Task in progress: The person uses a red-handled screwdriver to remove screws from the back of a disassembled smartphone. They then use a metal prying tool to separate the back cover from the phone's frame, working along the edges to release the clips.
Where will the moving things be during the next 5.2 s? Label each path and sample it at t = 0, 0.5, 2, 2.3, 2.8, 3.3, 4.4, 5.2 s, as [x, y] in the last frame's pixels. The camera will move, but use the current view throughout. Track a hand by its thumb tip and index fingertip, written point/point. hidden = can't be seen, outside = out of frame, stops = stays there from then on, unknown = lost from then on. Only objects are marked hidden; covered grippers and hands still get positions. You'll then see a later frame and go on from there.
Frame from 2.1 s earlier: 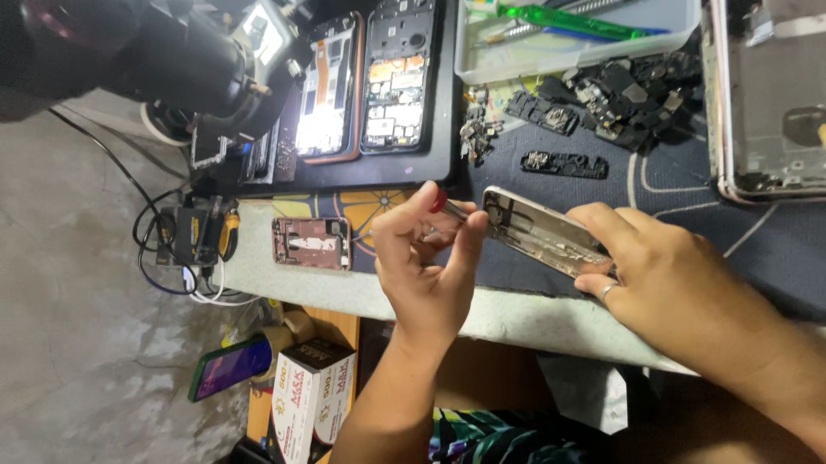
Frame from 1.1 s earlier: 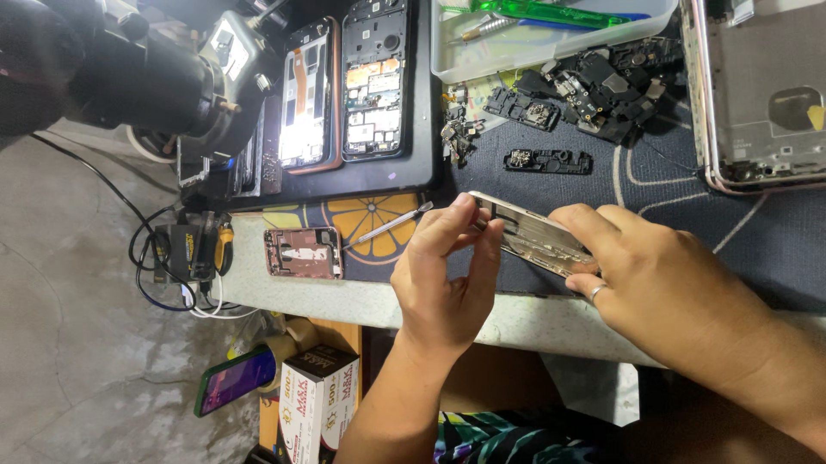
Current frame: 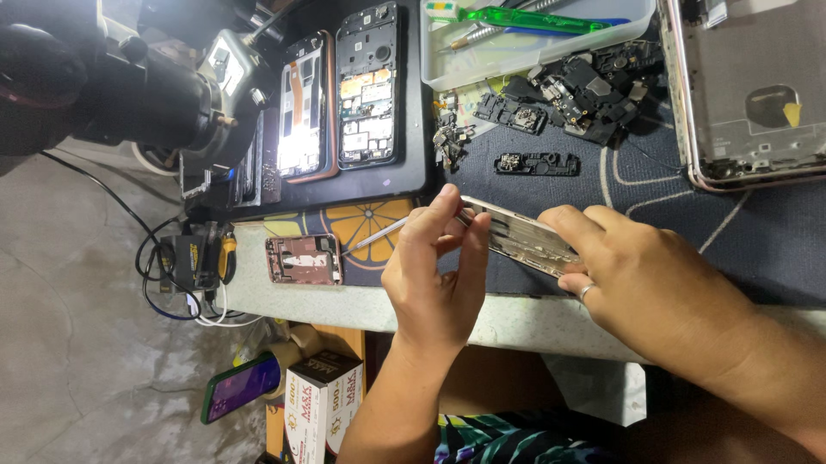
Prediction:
red-capped precision screwdriver: [463, 217] [472, 221] [432, 226] [434, 226] [443, 230] [449, 220] [463, 231] hidden
gold phone back housing: [521, 240] [525, 240] [529, 228] [525, 221] [516, 220] [512, 224] [510, 223] [537, 220]
left hand: [484, 216]/[449, 186] [489, 225]/[458, 200] [432, 239]/[383, 229] [434, 239]/[387, 229] [449, 241]/[405, 226] [472, 225]/[414, 218] [482, 237]/[424, 225] [517, 192]/[525, 157]
right hand: [557, 279]/[553, 230] [560, 277]/[552, 222] [563, 276]/[545, 203] [560, 266]/[546, 198] [564, 268]/[544, 197] [571, 273]/[547, 204] [581, 276]/[539, 204] [564, 243]/[544, 164]

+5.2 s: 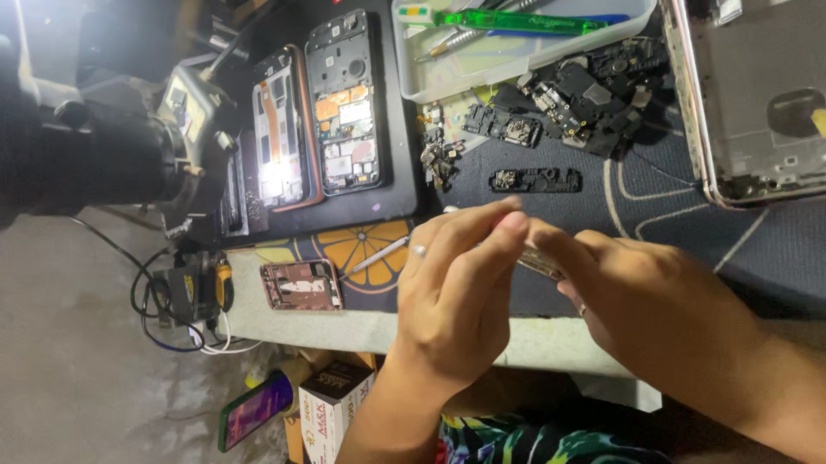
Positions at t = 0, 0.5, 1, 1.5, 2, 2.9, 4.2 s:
gold phone back housing: [534, 260] [551, 270] [546, 272] [540, 265] [536, 254] [528, 249] [523, 243]
left hand: [509, 247]/[513, 220] [536, 256]/[546, 234] [536, 253]/[532, 234] [522, 254]/[516, 235] [523, 245]/[509, 219] [513, 244]/[487, 220] [447, 241]/[394, 230]
right hand: [565, 279]/[538, 204] [565, 294]/[543, 240] [563, 295]/[529, 228] [563, 289]/[544, 240] [570, 290]/[541, 223] [570, 287]/[537, 219] [560, 290]/[544, 214]

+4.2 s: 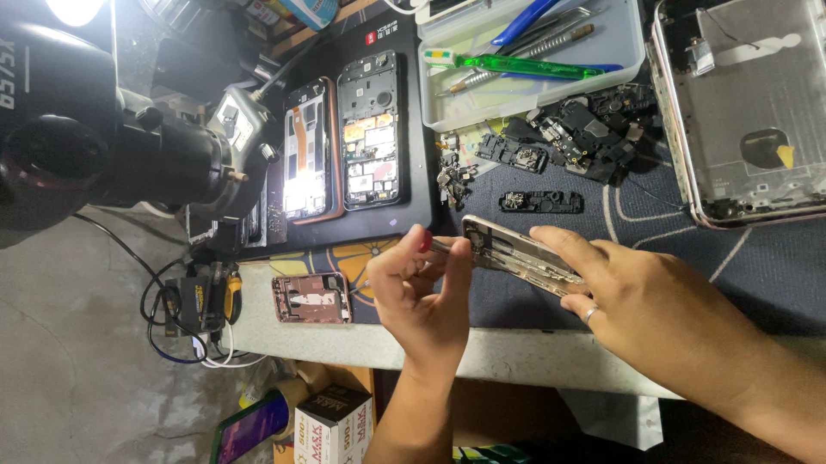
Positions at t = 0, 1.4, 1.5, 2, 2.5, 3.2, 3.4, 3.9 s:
red-capped precision screwdriver: [447, 249] [418, 233] [422, 237] [432, 237] [408, 230] [415, 237] [417, 254] [457, 281]
gold phone back housing: [527, 259] [523, 275] [526, 269] [521, 274] [524, 277] [531, 273] [527, 275] [512, 268]
left hand: [462, 249]/[417, 234] [401, 234]/[360, 227] [405, 239]/[362, 236] [423, 240]/[375, 234] [392, 234]/[350, 229] [401, 242]/[358, 236] [407, 259]/[363, 255] [466, 282]/[429, 275]
right hand: [561, 300]/[546, 232] [564, 326]/[547, 240] [557, 323]/[545, 222] [538, 251]/[537, 229] [530, 207]/[527, 191] [581, 323]/[601, 238] [573, 318]/[594, 252] [554, 304]/[543, 247]

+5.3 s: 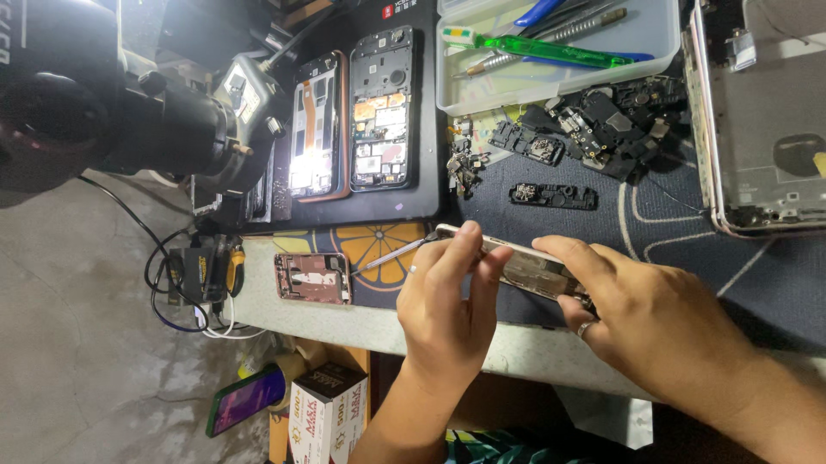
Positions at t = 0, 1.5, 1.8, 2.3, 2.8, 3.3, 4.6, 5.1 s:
red-capped precision screwdriver: [479, 255] [490, 252] [491, 244] [496, 245] [498, 245] [479, 255] [457, 250] [452, 247]
left hand: [497, 249]/[471, 223] [509, 246]/[491, 227] [502, 253]/[484, 229] [508, 251]/[490, 217] [506, 258]/[493, 224] [491, 254]/[471, 229] [435, 243]/[401, 227] [428, 241]/[396, 227]
right hand: [568, 304]/[551, 240] [562, 307]/[544, 233] [560, 305]/[542, 233] [561, 308]/[542, 232] [561, 306]/[541, 234] [558, 305]/[546, 233] [545, 308]/[543, 255] [539, 292]/[547, 275]

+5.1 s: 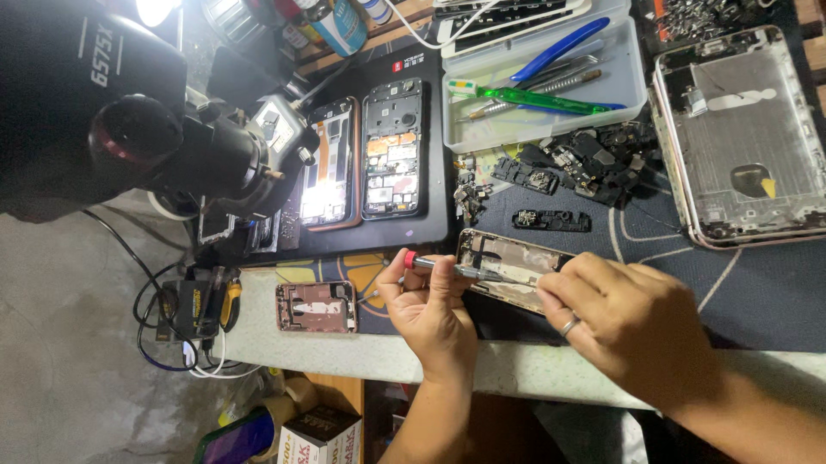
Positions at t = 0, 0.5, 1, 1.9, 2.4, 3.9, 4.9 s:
red-capped precision screwdriver: [462, 271] [459, 273] [460, 270] [472, 284] [488, 272] [491, 269] [523, 255]
gold phone back housing: [521, 273] [521, 281] [524, 276] [506, 281] [512, 281] [513, 280] [526, 285]
left hand: [441, 265]/[410, 253] [441, 267]/[410, 256] [443, 265]/[410, 254] [487, 285]/[458, 269] [501, 272]/[478, 251] [501, 270]/[482, 250] [523, 260]/[525, 229]
right hand: [548, 302]/[553, 286] [536, 230]/[538, 221] [573, 334]/[585, 249] [550, 312]/[542, 251] [548, 313]/[540, 248] [552, 312]/[542, 249] [556, 308]/[544, 248]

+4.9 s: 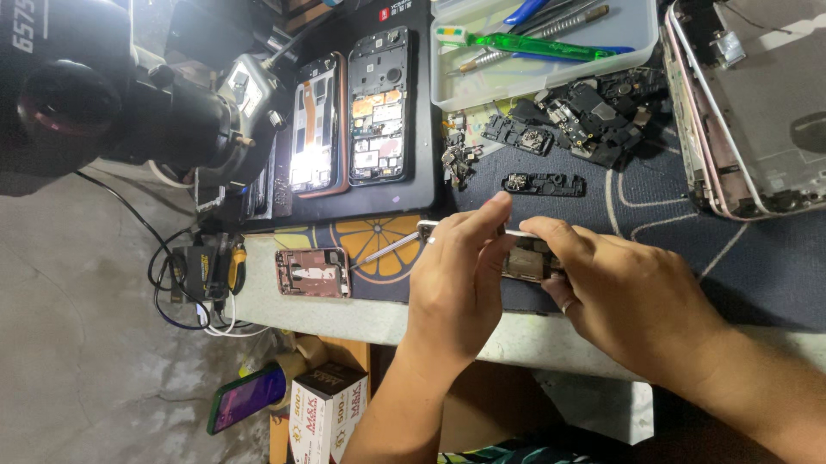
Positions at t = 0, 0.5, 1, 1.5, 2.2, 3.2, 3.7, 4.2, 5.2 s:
red-capped precision screwdriver: [499, 228] [498, 226] hidden hidden [477, 235] [453, 244] [443, 249] [432, 248] [434, 244]
gold phone back housing: [514, 258] [510, 258] [514, 258] [513, 262] [505, 262] [508, 262] [499, 259] [487, 249] [479, 250]
left hand: [503, 233]/[499, 199] [496, 234]/[493, 201] [509, 248]/[491, 228] [504, 243]/[490, 217] [495, 249]/[477, 218] [499, 253]/[483, 217] [459, 249]/[410, 227] [417, 245]/[383, 229] [413, 240]/[382, 225]
right hand: [545, 283]/[534, 217] [546, 283]/[532, 217] [543, 283]/[531, 221] [544, 283]/[528, 218] [546, 287]/[527, 222] [545, 286]/[530, 221] [540, 287]/[530, 218] [533, 295]/[530, 217] [520, 203]/[526, 181]

